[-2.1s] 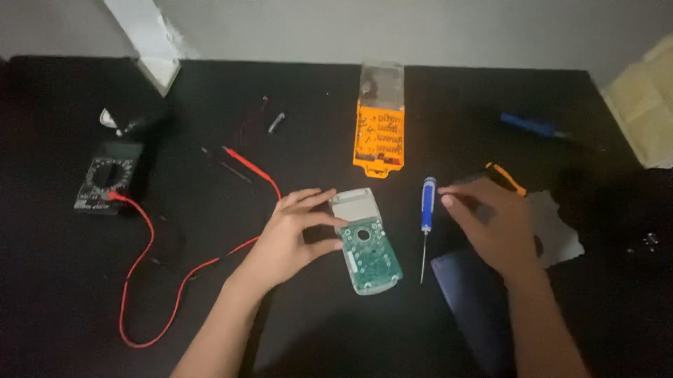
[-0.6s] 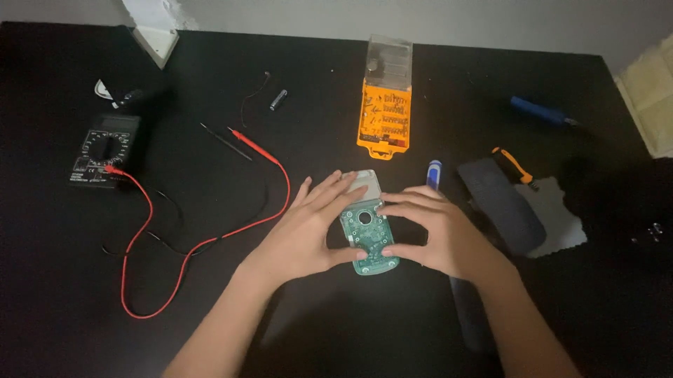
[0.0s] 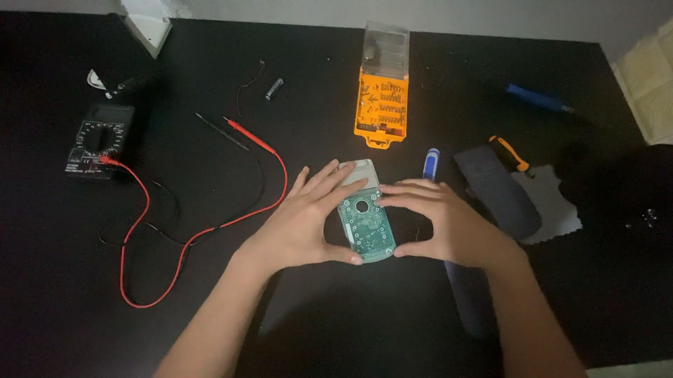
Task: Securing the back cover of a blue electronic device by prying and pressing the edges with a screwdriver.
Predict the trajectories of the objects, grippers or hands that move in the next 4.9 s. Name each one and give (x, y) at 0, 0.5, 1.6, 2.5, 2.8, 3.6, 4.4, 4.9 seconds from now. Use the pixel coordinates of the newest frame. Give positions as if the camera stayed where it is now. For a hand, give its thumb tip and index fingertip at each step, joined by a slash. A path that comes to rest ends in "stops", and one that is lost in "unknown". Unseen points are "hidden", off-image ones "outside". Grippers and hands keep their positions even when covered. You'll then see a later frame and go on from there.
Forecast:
blue plastic back cover: (467, 287) (467, 287) (467, 287) (478, 285) (499, 291) (356, 206) (361, 208) (365, 208)
left hand: (362, 267)/(365, 182) (361, 271)/(366, 185) (362, 275)/(366, 186) (364, 233)/(367, 177) (361, 236)/(364, 173) (304, 170)/(312, 151) (347, 183)/(339, 163) (356, 167)/(341, 171)
right hand: (397, 258)/(382, 207) (396, 254)/(379, 205) (393, 250)/(379, 208) (453, 312)/(500, 274) (447, 310)/(500, 270) (345, 242)/(372, 211) (341, 242)/(367, 205) (345, 243)/(371, 206)

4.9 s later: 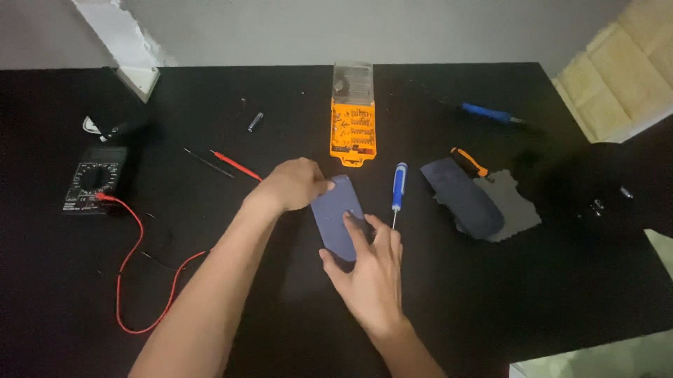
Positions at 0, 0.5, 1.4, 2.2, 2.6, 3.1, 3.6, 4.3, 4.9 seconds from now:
blue plastic back cover: (340, 218) (316, 213) (312, 217) (344, 219) (339, 217) (343, 214) (346, 204) stops
blue and white screwdriver: (396, 205) (396, 205) (396, 205) (396, 205) (396, 205) (396, 202) (409, 158) (397, 164) (386, 163)
left hand: (331, 184)/(319, 190) (285, 182)/(282, 191) (286, 184)/(286, 187) (347, 194)/(344, 170) (350, 244)/(362, 209) (348, 243)/(360, 210) (363, 239)/(359, 208) stops
right hand: (325, 252)/(346, 216) (358, 239)/(374, 221) (344, 246)/(353, 232) (353, 263)/(342, 253) (353, 266)/(368, 264) (386, 179)/(406, 164) (426, 140)/(435, 135) (404, 161)/(415, 158) (392, 163)/(399, 158)

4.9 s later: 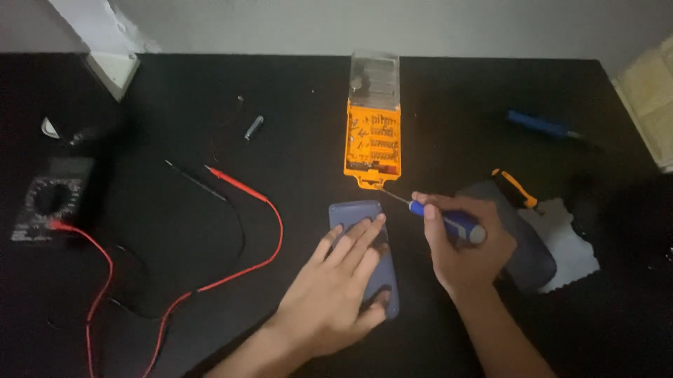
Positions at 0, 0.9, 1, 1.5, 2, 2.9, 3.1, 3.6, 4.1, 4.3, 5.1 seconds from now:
blue and white screwdriver: (425, 211) (448, 211) (448, 211) (448, 211) (450, 212) (450, 210) (450, 208) (450, 206) (447, 208) (444, 204) (412, 180)
right hand: (428, 203)/(438, 198) (470, 194)/(487, 189) (469, 192)/(487, 191) (466, 194)/(485, 190) (465, 194)/(485, 187) (467, 196)/(483, 189) (468, 191)/(487, 187) (468, 190)/(483, 184) (461, 189)/(480, 189) (456, 182)/(474, 176) (394, 170)/(415, 158)

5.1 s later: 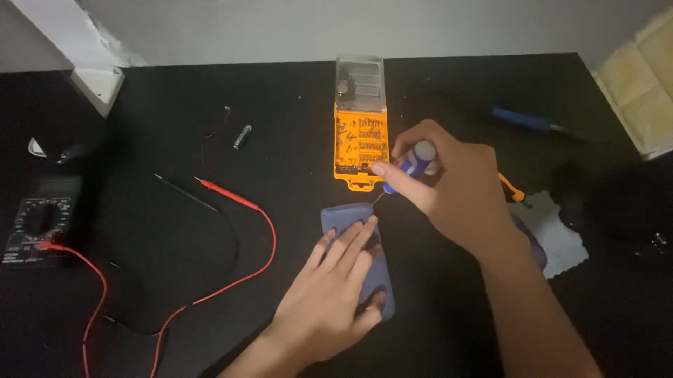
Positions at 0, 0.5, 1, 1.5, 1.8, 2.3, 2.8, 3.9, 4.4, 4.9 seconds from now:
blue and white screwdriver: (396, 182) (398, 178) (398, 180) (394, 174) (404, 179) (400, 181) (403, 183) (389, 187) (379, 190) (393, 186)
right hand: (379, 173)/(399, 159) (380, 167)/(402, 152) (402, 160)/(394, 149) (395, 150)/(392, 131) (412, 172)/(424, 149) (411, 169)/(395, 119) (406, 158)/(399, 144) (379, 155)/(367, 150) (377, 175)/(372, 158) (383, 170)/(399, 137)

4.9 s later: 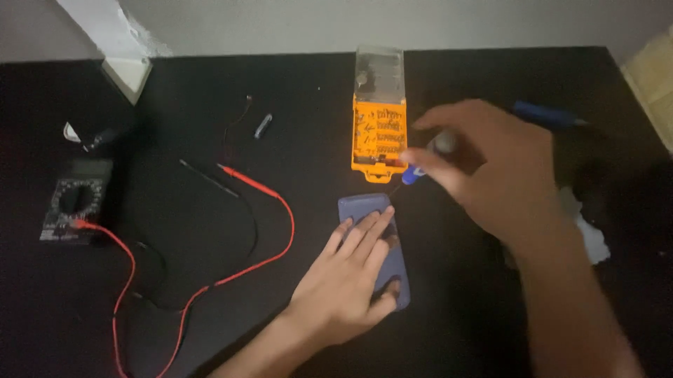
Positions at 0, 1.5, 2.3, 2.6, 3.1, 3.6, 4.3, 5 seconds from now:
blue and white screwdriver: (413, 173) (409, 176) (408, 178) (398, 187) (400, 185) (399, 184) (396, 187) (394, 190)
right hand: (404, 157)/(421, 124) (395, 178)/(425, 143) (417, 183)/(407, 164) (407, 197)/(416, 161) (420, 206)/(423, 167) (424, 184)/(409, 168) (394, 177)/(401, 175) (396, 179)/(407, 161)

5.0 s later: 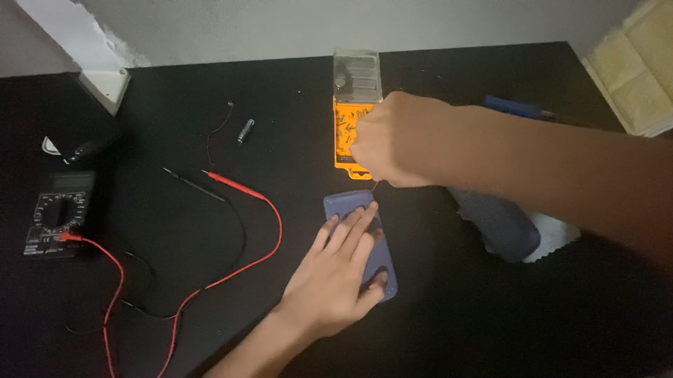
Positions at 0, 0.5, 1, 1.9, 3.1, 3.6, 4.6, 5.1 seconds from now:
blue and white screwdriver: (376, 185) (377, 186) (376, 186) (380, 183) (409, 160) (400, 158) hidden hidden
left hand: (385, 279)/(378, 240) (383, 276)/(376, 244) (383, 278)/(373, 249) (383, 277)/(376, 242) (384, 276)/(378, 241) (385, 278)/(374, 244) (385, 278)/(373, 249) (390, 205)/(372, 181)
right hand: (378, 174)/(387, 157) (393, 186)/(393, 165) (385, 176)/(383, 168) (389, 190)/(397, 164) (400, 183)/(401, 160) (389, 181)/(399, 161) (359, 175)/(373, 158) (331, 135)/(368, 131)

